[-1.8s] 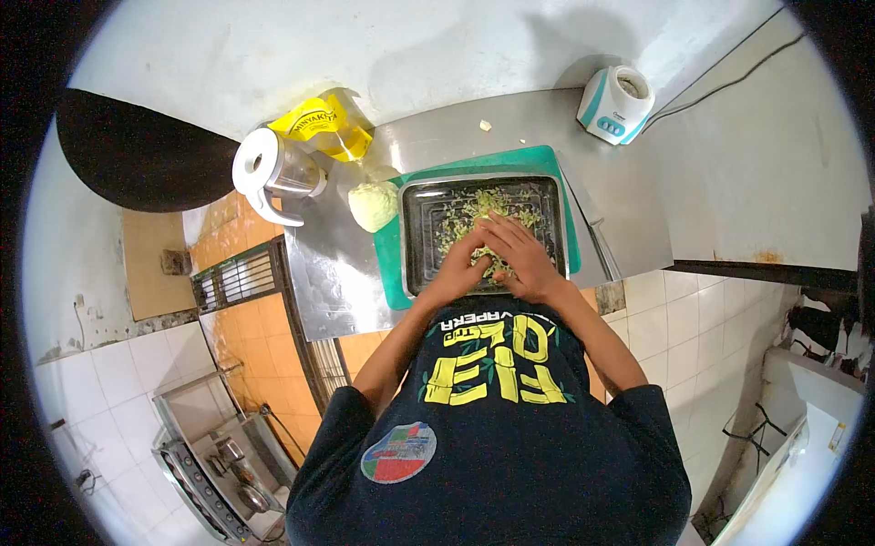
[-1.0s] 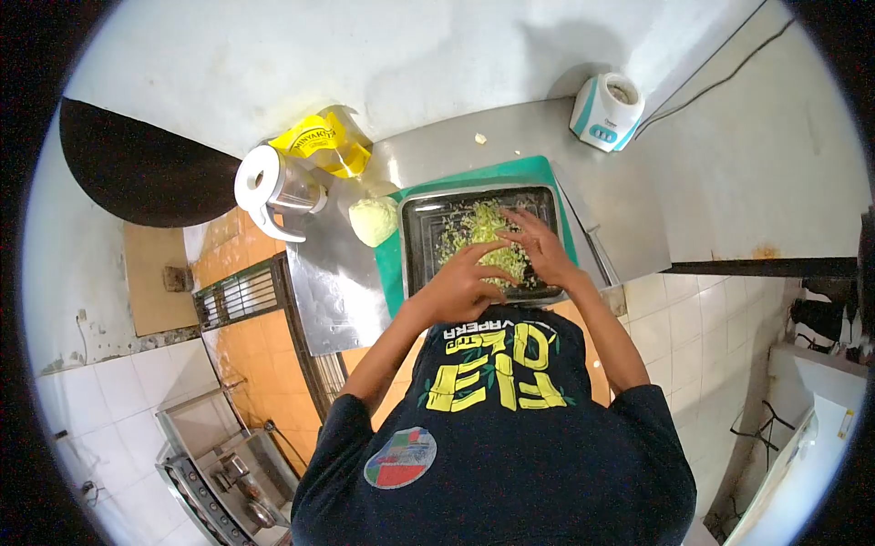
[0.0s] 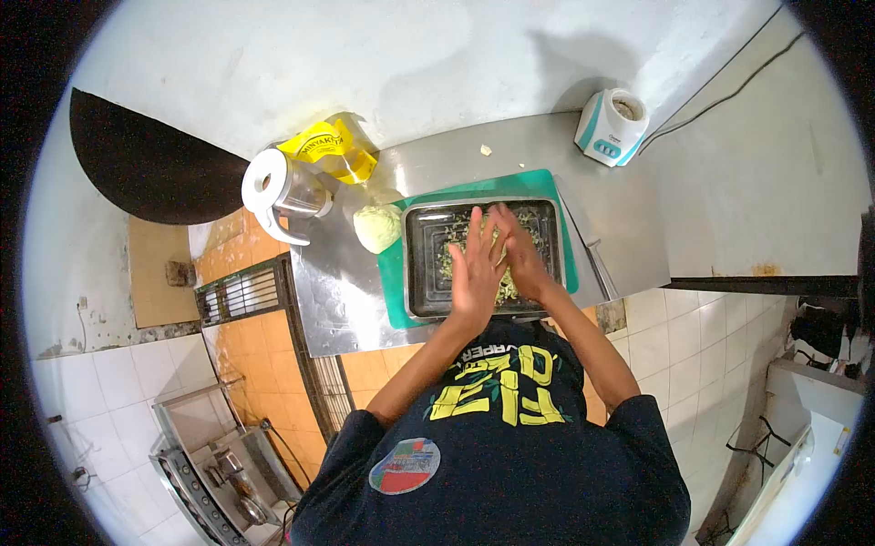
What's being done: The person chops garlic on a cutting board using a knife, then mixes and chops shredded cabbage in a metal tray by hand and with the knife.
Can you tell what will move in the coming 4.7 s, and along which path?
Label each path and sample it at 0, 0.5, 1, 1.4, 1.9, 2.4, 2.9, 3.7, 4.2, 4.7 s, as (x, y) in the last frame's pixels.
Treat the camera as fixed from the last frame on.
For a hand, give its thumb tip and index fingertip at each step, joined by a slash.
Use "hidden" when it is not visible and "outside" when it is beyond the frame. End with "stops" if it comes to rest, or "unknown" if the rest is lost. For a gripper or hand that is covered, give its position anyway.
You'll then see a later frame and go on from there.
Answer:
large steel kitchen knife: (587, 248) (587, 248) (587, 248) (595, 231) (550, 377) (463, 533) outside outside outside (513, 506)
left hand: (457, 242)/(482, 209) (423, 248)/(454, 212) (445, 287)/(459, 260) (483, 268)/(488, 249) (505, 401)/(516, 359) outside/(535, 543) outside outside outside (454, 491)/(454, 481)
right hand: (494, 251)/(498, 211) (504, 236)/(503, 198) (602, 252)/(614, 236) (605, 275)/(616, 267) (526, 414)/(533, 407) (428, 545)/(434, 542) outside outside outside (501, 524)/(496, 526)

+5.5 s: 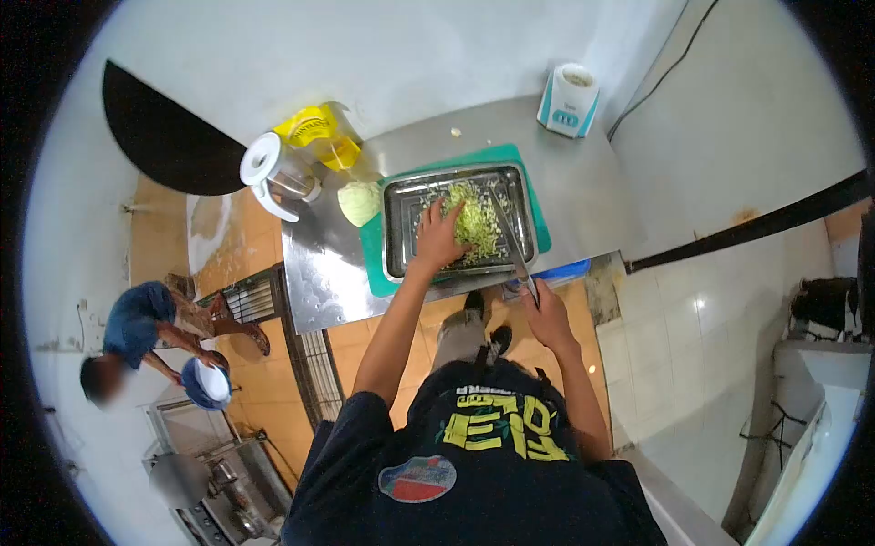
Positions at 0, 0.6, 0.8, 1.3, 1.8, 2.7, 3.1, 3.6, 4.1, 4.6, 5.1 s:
large steel kitchen knife: (515, 254) (493, 230) (495, 227) (496, 226) (498, 227) (509, 226) (499, 232) (487, 235) (494, 237) (491, 232) (482, 235)
left hand: (469, 247)/(461, 205) (454, 231)/(457, 207) (440, 219)/(438, 195) (455, 224)/(451, 204) (464, 222)/(459, 205) (478, 226)/(469, 199) (476, 225)/(467, 195) (464, 221)/(463, 210) (464, 219)/(463, 211) (463, 225)/(462, 213) (461, 226)/(461, 216)
right hand: (524, 291)/(529, 291) (503, 264)/(512, 269) (505, 259)/(515, 264) (512, 256)/(522, 257) (515, 256)/(522, 255) (526, 257)/(518, 229) (517, 265)/(510, 238) (507, 272)/(499, 242) (520, 278)/(508, 249) (518, 274)/(508, 246) (506, 275)/(494, 244)

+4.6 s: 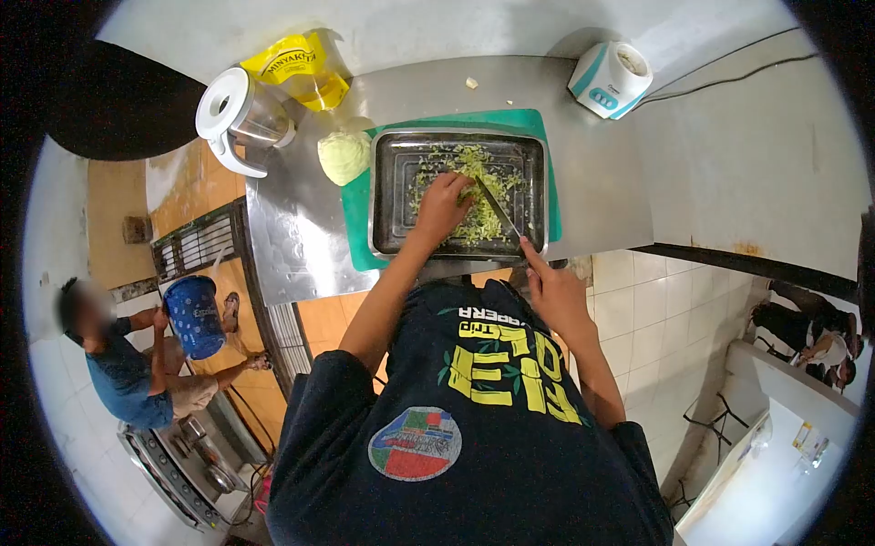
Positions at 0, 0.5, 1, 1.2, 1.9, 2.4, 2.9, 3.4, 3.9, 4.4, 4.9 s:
large steel kitchen knife: (507, 221) (493, 219) (516, 235) (515, 228) (517, 223) (525, 236) (499, 231) (495, 229) (503, 239) (487, 236) (492, 233)
left hand: (470, 199)/(471, 185) (466, 199)/(469, 189) (470, 201)/(469, 187) (471, 201)/(468, 179) (487, 182)/(485, 174) (486, 183)/(486, 175) (460, 202)/(461, 188) (452, 200)/(456, 190) (453, 196)/(454, 186) (448, 199)/(448, 195) (445, 202)/(445, 192)
right hand: (531, 275)/(524, 240) (515, 269)/(507, 233) (537, 284)/(529, 247) (535, 281)/(530, 243) (531, 272)/(529, 234) (543, 278)/(538, 243) (516, 280)/(511, 244) (517, 276)/(510, 239) (530, 285)/(521, 248) (511, 289)/(499, 251) (518, 279)/(508, 242)

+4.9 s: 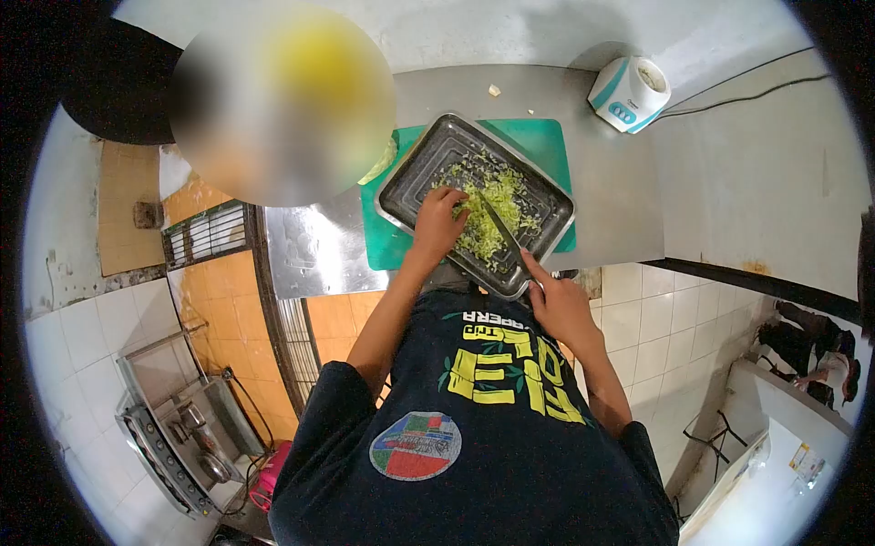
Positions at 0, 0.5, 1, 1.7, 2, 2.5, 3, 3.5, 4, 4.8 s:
large steel kitchen knife: (510, 240) (509, 256) (500, 248) (523, 254) (539, 255) (536, 254) (535, 256) (538, 249) (520, 253) (523, 249)
left hand: (465, 208)/(465, 197) (468, 209)/(468, 203) (460, 214)/(459, 207) (458, 223)/(459, 203) (466, 226)/(472, 207) (472, 212)/(475, 192) (491, 226)/(495, 209) (487, 231)/(498, 216) (478, 237)/(479, 208) (479, 223)/(479, 209)
right hand: (533, 287)/(526, 250) (536, 300)/(526, 265) (522, 290)/(516, 255) (547, 298)/(540, 262) (554, 301)/(552, 267) (549, 302)/(549, 268) (546, 296)/(545, 261) (548, 288)/(550, 254) (533, 296)/(534, 260) (532, 290)/(537, 254)

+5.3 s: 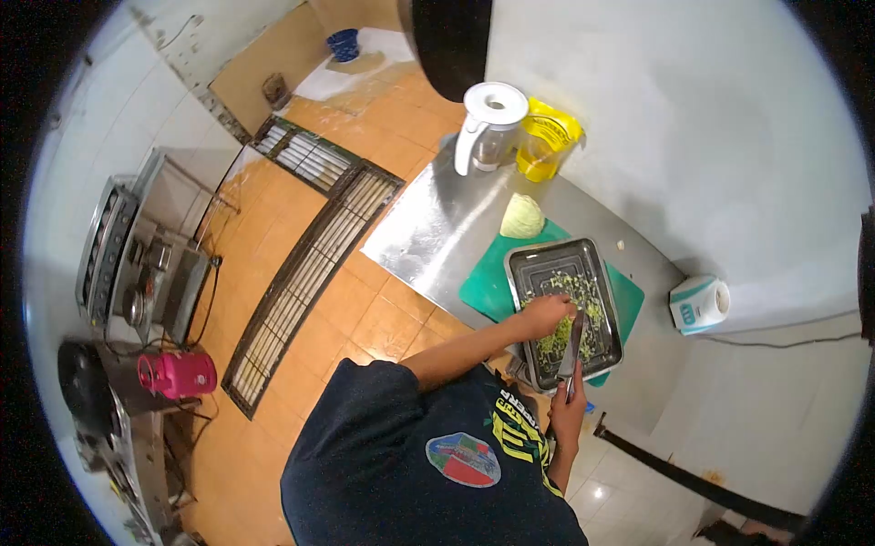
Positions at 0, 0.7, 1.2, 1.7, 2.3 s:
large steel kitchen knife: (570, 355) (572, 365) (581, 350) (589, 393) (582, 359)
shredded cabbage pile: (559, 325) (561, 325) (579, 325) stops
left hand: (556, 323)/(567, 313) (550, 332)/(549, 327) (589, 365)/(574, 300) (595, 320)/(574, 268) (561, 276)/(580, 305)
right hand: (562, 388)/(576, 364) (560, 403)/(579, 378) (567, 386)/(588, 360) (580, 432)/(596, 402) (576, 397)/(591, 372)

